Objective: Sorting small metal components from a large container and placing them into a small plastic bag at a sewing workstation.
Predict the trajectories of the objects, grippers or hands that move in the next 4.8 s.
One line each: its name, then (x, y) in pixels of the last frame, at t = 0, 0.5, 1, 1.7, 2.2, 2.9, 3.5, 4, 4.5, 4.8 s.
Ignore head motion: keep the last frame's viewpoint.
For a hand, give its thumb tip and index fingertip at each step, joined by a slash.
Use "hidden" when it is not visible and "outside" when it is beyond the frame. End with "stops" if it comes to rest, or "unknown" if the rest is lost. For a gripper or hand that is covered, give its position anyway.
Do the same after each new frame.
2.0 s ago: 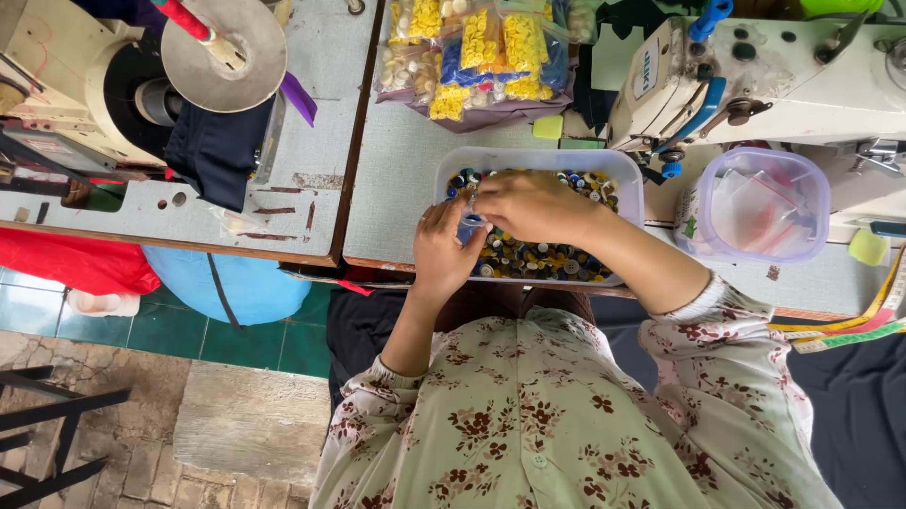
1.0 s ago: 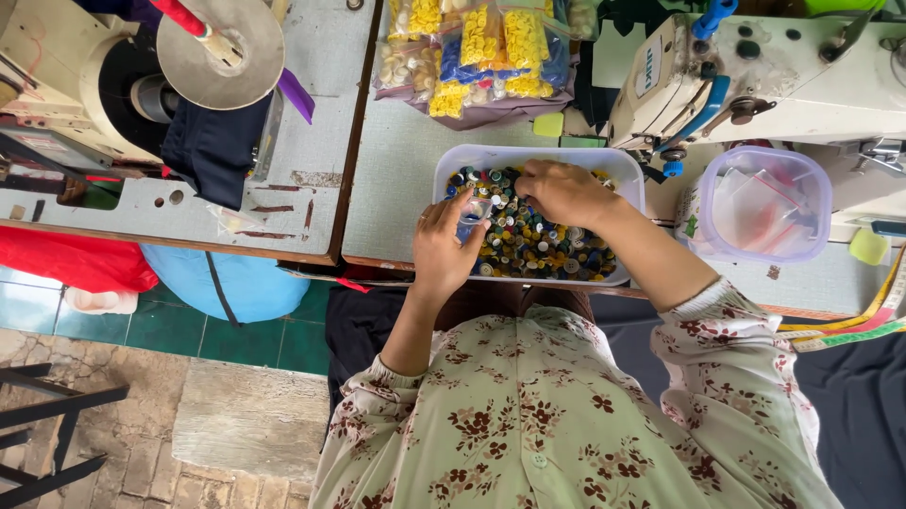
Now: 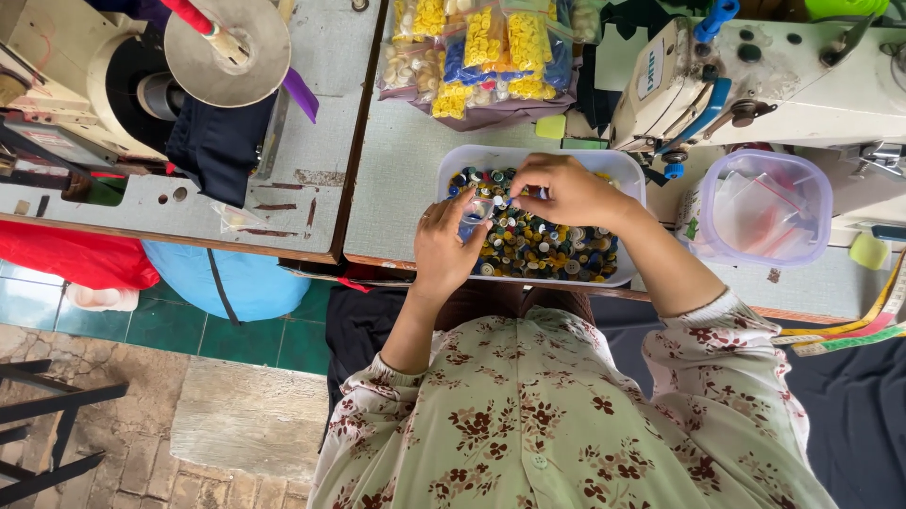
right hand: (519, 199)/(512, 199) (536, 174)/(515, 173) (555, 222)/(535, 246) (523, 175)/(524, 180) (501, 175)/(491, 179) (533, 183)/(529, 179) (533, 180)/(529, 177) (514, 204)/(508, 207) (489, 197)/(484, 201) (535, 191)/(530, 197)

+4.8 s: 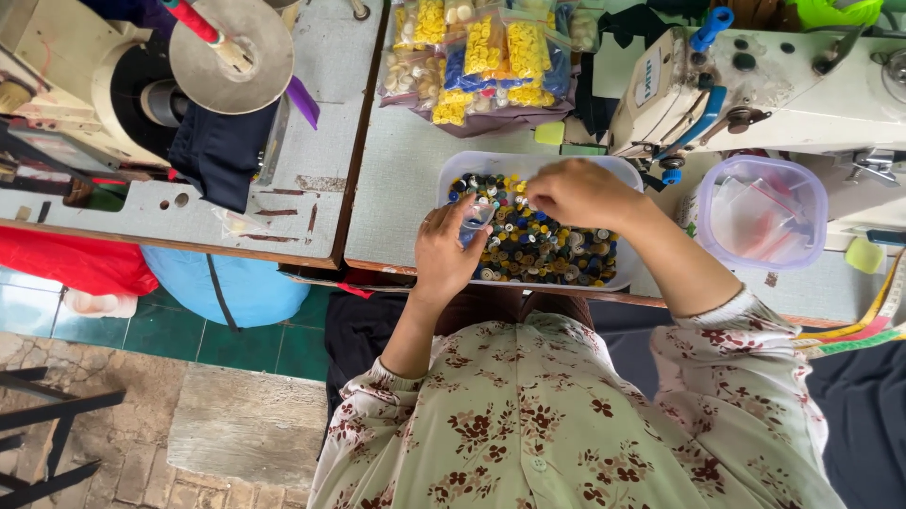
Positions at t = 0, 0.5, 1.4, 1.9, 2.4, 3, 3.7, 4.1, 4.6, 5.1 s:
right hand: (535, 199)/(530, 204) (541, 212)/(542, 212) (536, 221)/(537, 224) (515, 216)/(516, 215) (497, 196)/(490, 198) (519, 222)/(521, 213) (518, 203)/(511, 205) (516, 217)/(505, 215) (512, 224)/(509, 225) (515, 214)/(509, 214)

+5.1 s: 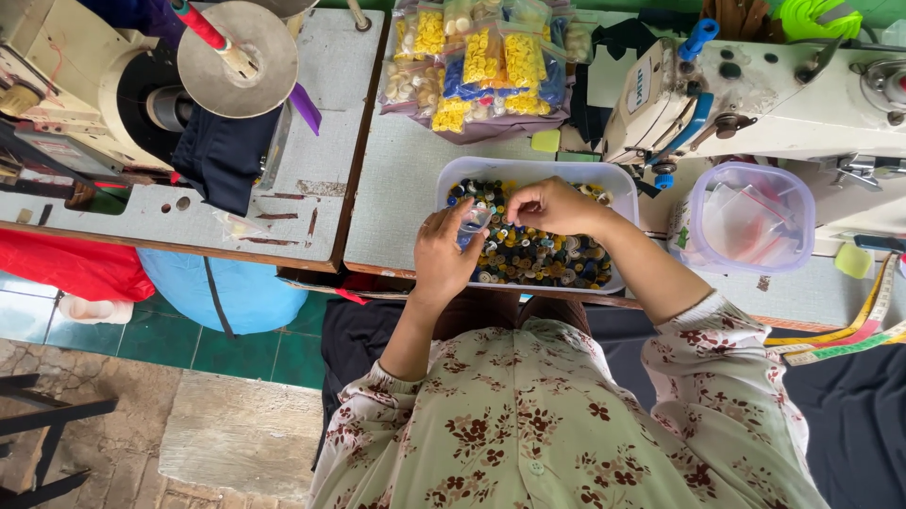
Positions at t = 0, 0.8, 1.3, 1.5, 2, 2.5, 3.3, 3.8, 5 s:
small clear plastic bag of blue buttons: (474, 222) (472, 222) (473, 219) (472, 217) (456, 210) (454, 208) (462, 198) (459, 213) (465, 215)
left hand: (485, 231)/(473, 202) (486, 230)/(473, 200) (483, 227)/(472, 199) (482, 220)/(471, 194) (467, 213)/(456, 184) (460, 209)/(449, 183) (459, 207)/(461, 180) (462, 219)/(458, 191) (477, 224)/(466, 194)
right hand: (514, 218)/(508, 218) (499, 206)/(496, 207) (544, 244)/(533, 253) (537, 277)/(532, 283) (509, 200)/(490, 204) (500, 221)/(498, 208) (517, 236)/(508, 240) (516, 217)/(511, 227) (479, 203)/(475, 200)

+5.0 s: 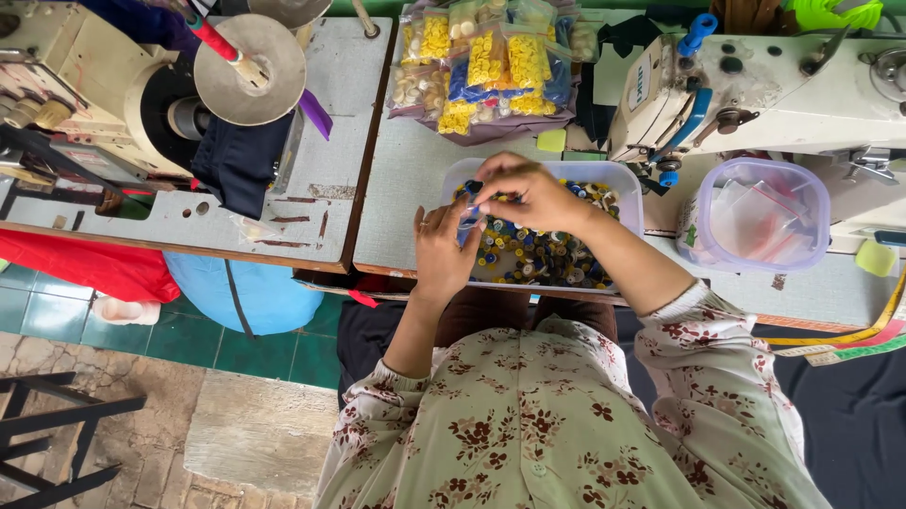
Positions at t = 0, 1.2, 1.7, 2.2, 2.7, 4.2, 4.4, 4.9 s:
left hand: (482, 225)/(470, 195) (481, 228)/(470, 197) (483, 230)/(474, 198) (480, 228)/(471, 199) (482, 229)/(474, 199) (483, 229)/(470, 196) (481, 230)/(473, 200) (483, 234)/(478, 213)
right hand: (482, 204)/(477, 202) (510, 220)/(505, 220) (484, 217)/(482, 219) (507, 223)/(502, 224) (500, 217)/(497, 216) (493, 200)/(482, 207) (557, 228)/(555, 226) (534, 217)/(528, 221)

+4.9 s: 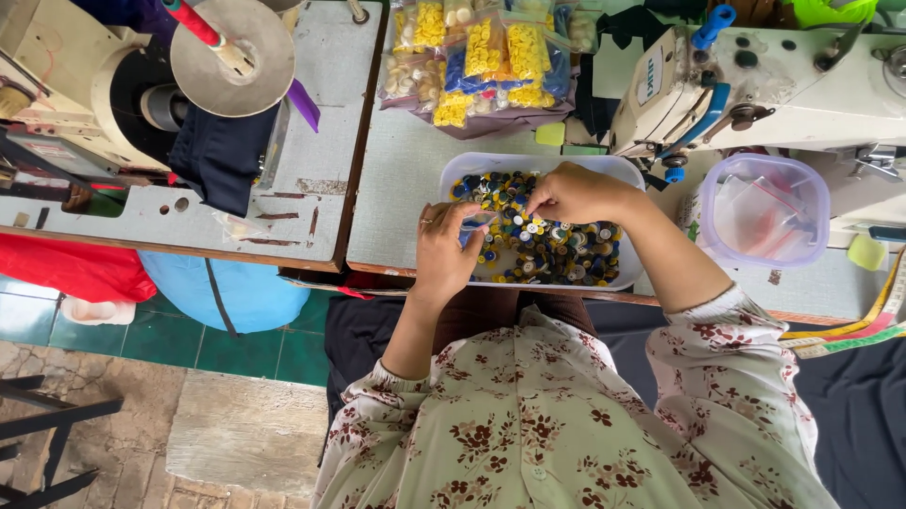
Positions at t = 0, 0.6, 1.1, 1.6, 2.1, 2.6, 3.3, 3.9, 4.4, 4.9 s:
right hand: (535, 212)/(528, 216) (536, 198)/(527, 197) (502, 202)/(494, 204) (516, 208)/(516, 206) (528, 179)/(513, 183) (517, 190)/(515, 195) (511, 191)/(507, 194) (487, 209)/(475, 214) (541, 216)/(543, 217) (544, 215)/(540, 218)

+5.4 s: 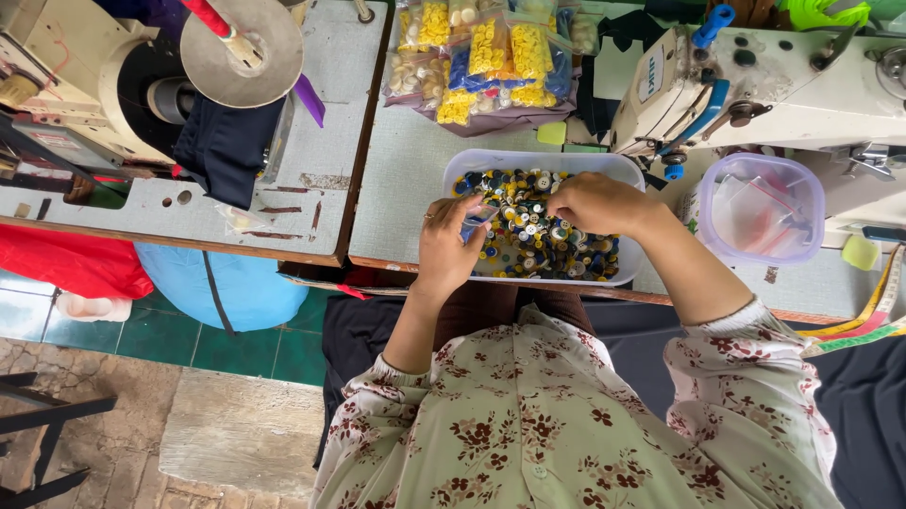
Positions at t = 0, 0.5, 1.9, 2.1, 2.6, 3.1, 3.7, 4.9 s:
right hand: (558, 212)/(553, 218) (567, 227)/(563, 225) (479, 210)/(474, 212) (485, 216)/(476, 220) (521, 214)/(513, 219) (520, 229)/(519, 223) (498, 197)/(491, 197) (523, 231)/(519, 236)

